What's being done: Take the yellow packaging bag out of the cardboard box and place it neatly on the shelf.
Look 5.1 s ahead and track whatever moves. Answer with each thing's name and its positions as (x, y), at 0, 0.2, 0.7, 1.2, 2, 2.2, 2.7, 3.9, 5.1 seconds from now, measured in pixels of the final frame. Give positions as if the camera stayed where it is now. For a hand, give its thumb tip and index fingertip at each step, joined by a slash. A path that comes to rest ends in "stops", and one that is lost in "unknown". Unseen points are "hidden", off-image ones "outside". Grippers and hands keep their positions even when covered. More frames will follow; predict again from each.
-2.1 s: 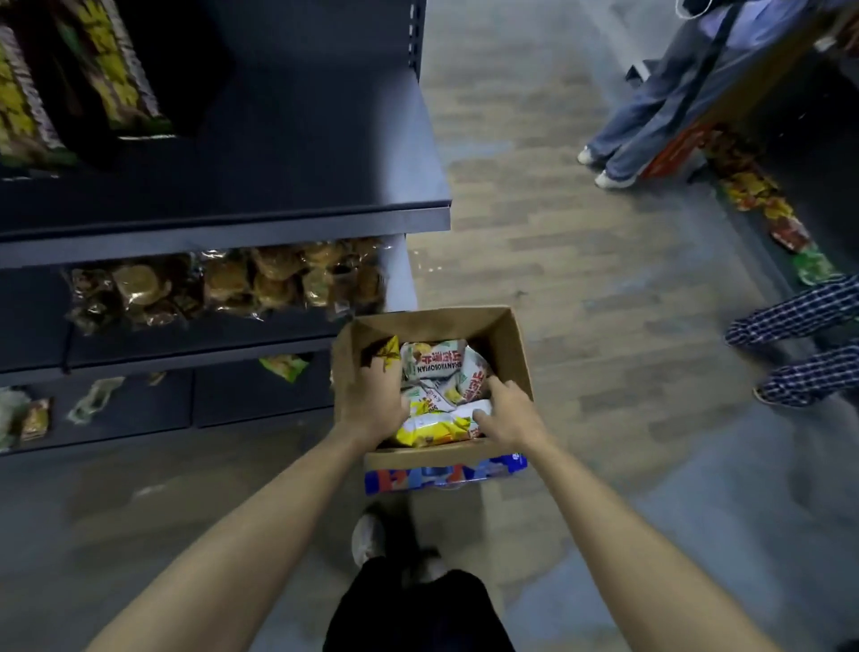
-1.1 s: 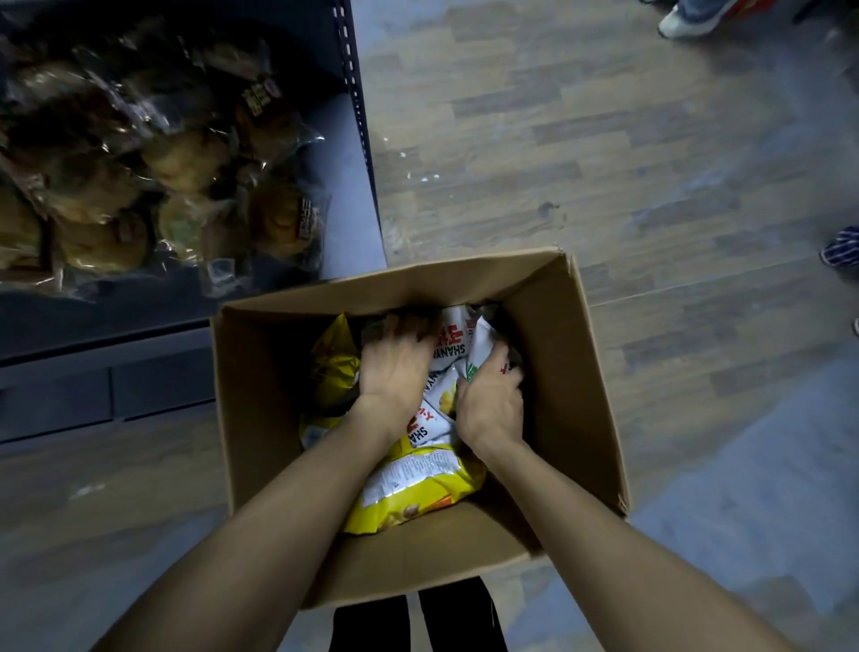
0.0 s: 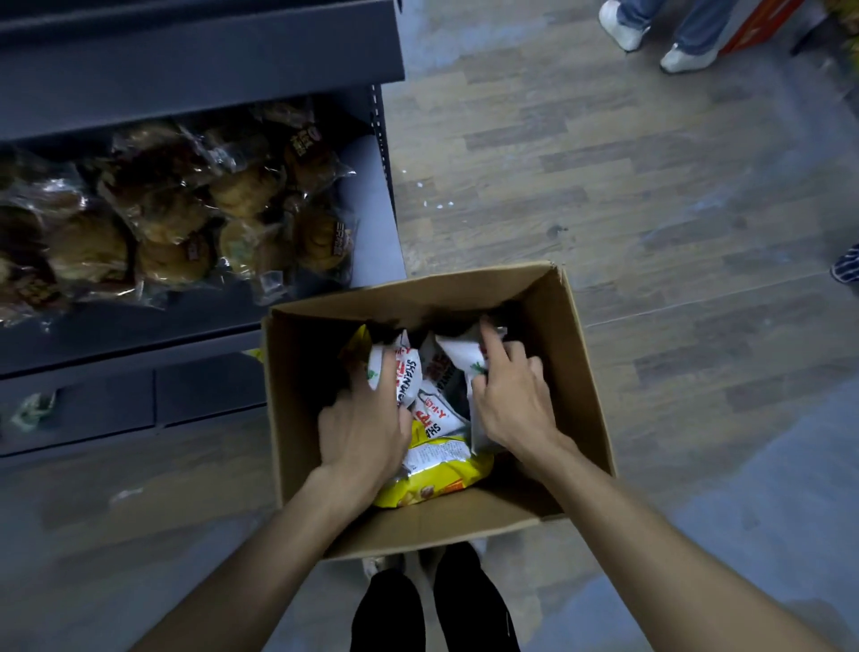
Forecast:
white snack bag: (396, 383) (401, 396) (405, 405) (369, 431) hidden hidden hidden hidden hidden
white snack bag: (472, 374) (459, 381) (461, 385) (490, 408) hidden hidden hidden hidden hidden
left hand: (405, 400)/(390, 343) (419, 407)/(389, 363) (418, 411)/(404, 368) (406, 433)/(372, 347) unknown
right hand: (478, 370)/(489, 319) (458, 400)/(473, 362) (472, 390)/(473, 353) (500, 378)/(502, 306) unknown

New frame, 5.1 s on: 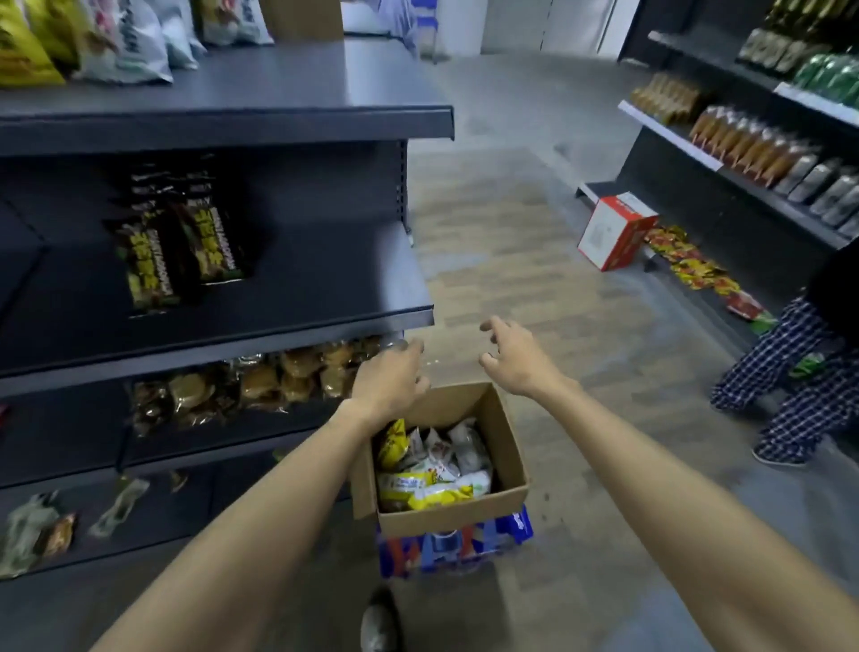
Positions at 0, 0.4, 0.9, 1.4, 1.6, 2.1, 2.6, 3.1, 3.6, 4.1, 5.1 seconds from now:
yellow snack bag: (448, 493) (448, 493) (448, 493) (442, 478) (440, 481) (439, 465) (420, 439) (417, 434) (419, 444) (424, 454) (428, 441)
yellow snack bag: (403, 485) (403, 485) (403, 485) (403, 485) (403, 485) (403, 485) (403, 485) (424, 475) (454, 451) (444, 451) (462, 436)
left hand: (423, 374)/(419, 350) (415, 435)/(406, 432) (427, 496)/(409, 481) (428, 462)/(405, 453) (422, 449)/(410, 453) (436, 480)/(430, 454) (420, 457)/(417, 417) (415, 449)/(407, 415) (419, 462)/(410, 426) (426, 473)/(416, 434) (438, 448)/(423, 426)
right hand: (483, 354)/(484, 331) (479, 441)/(486, 428) (474, 490)/(468, 475) (463, 460)/(472, 447) (454, 464)/(448, 463) (451, 481)/(449, 445) (445, 483)/(448, 470) (445, 478)/(443, 474) (459, 429)/(467, 422) (448, 468)/(446, 438) (462, 449)/(462, 420)

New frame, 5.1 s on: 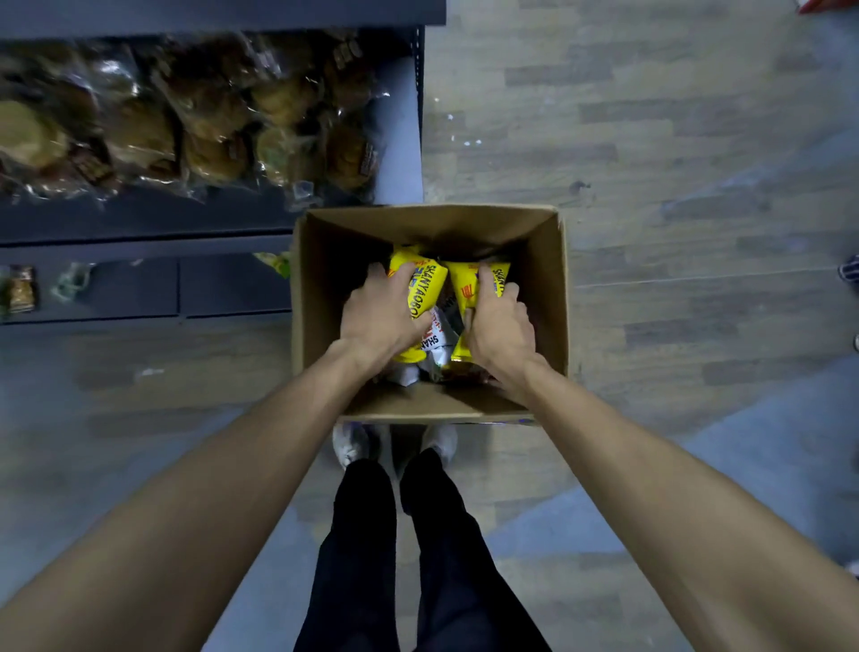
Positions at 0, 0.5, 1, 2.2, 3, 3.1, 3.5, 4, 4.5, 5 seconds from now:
yellow snack bag: (416, 298) (271, 327) hidden hidden hidden hidden hidden hidden hidden hidden
yellow snack bag: (476, 298) (442, 292) hidden hidden hidden hidden hidden hidden hidden hidden
left hand: (431, 313)/(414, 267) (335, 328)/(301, 254) unknown
right hand: (474, 314)/(485, 265) (428, 316)/(453, 247) unknown

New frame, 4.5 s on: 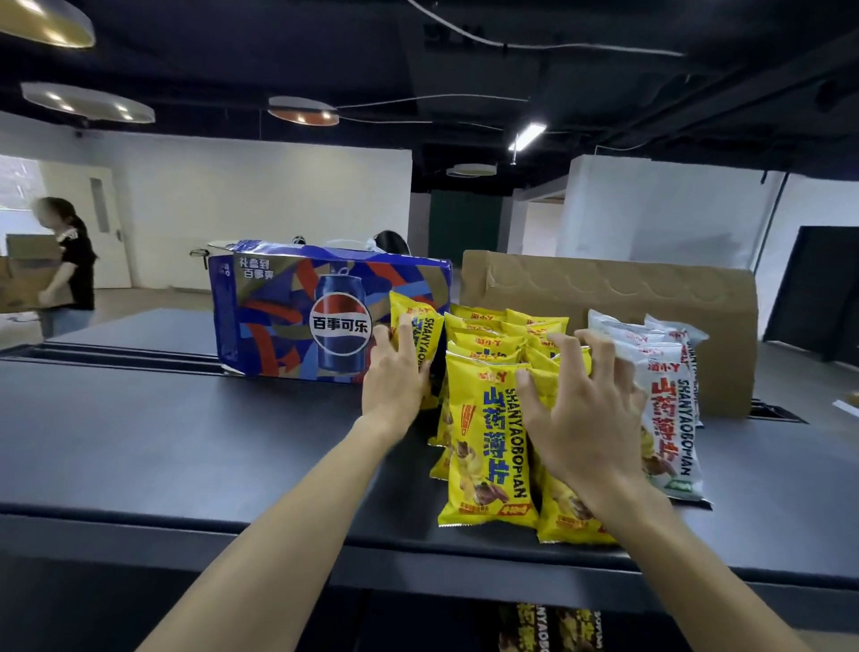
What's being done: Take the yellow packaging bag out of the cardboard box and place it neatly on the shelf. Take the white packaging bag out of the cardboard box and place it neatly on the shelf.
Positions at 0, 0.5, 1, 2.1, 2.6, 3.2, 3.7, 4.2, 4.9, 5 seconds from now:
left hand: (428, 358)/(402, 315) (421, 376)/(406, 324) (424, 376)/(399, 337) outside outside outside outside outside outside outside
right hand: (520, 373)/(548, 343) (535, 386)/(558, 355) (536, 397)/(560, 364) outside outside outside outside outside outside outside

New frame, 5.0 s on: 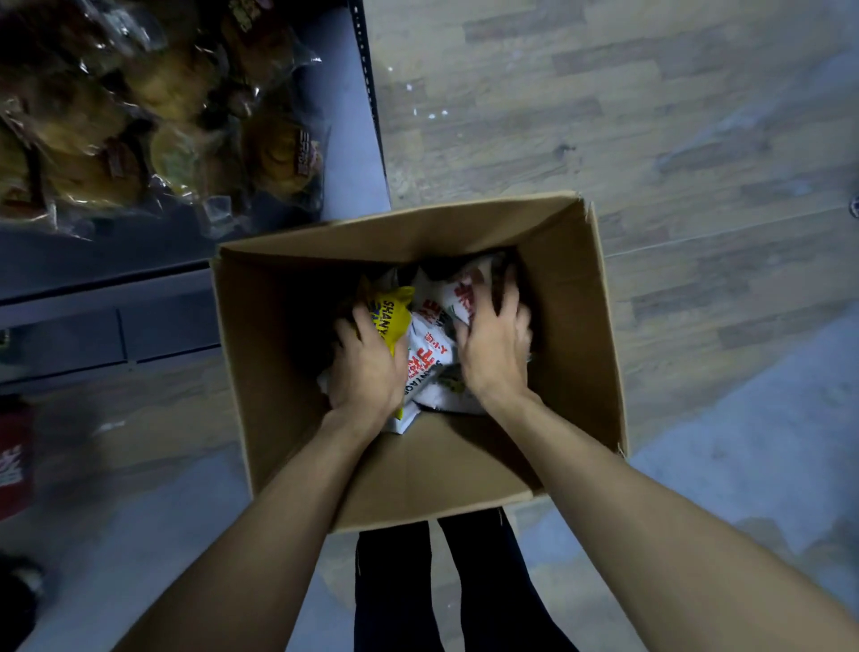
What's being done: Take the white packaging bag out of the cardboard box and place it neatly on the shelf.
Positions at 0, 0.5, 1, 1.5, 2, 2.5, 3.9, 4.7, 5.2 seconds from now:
yellow snack bag: (391, 329) (391, 354) (156, 417) hidden hidden hidden hidden hidden hidden
white snack bag: (476, 302) (467, 317) (367, 363) hidden hidden hidden hidden hidden hidden
left hand: (407, 337)/(360, 311) (400, 367)/(361, 321) (137, 457)/(4, 320) unknown
right hand: (461, 319)/(477, 274) (477, 341)/(475, 282) (360, 415)/(386, 270) unknown

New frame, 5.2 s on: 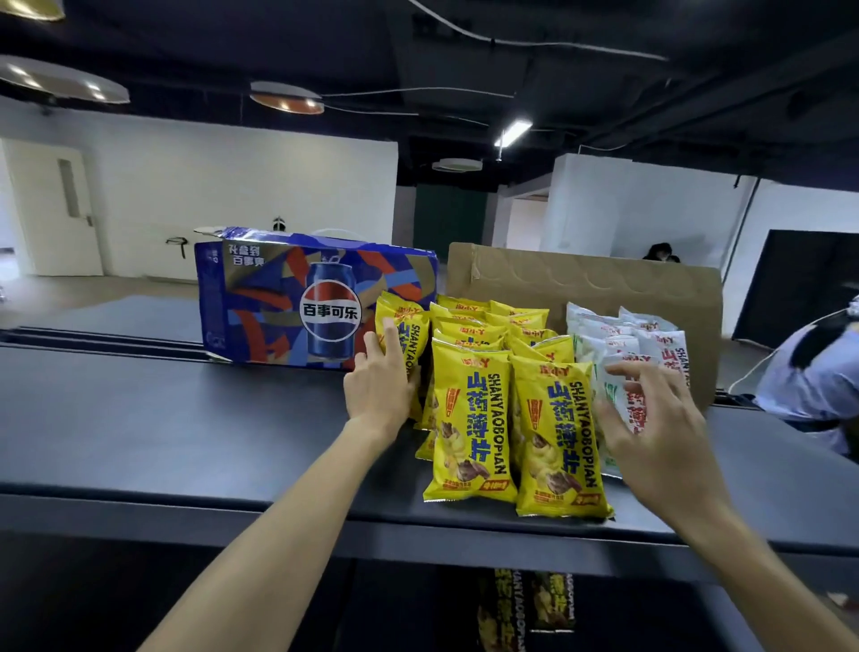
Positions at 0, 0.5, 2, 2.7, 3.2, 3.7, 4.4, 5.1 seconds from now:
left hand: (417, 364)/(382, 320) (410, 356)/(384, 331) outside outside outside outside outside outside
right hand: (597, 400)/(602, 375) (634, 432)/(642, 403) outside outside outside outside outside outside

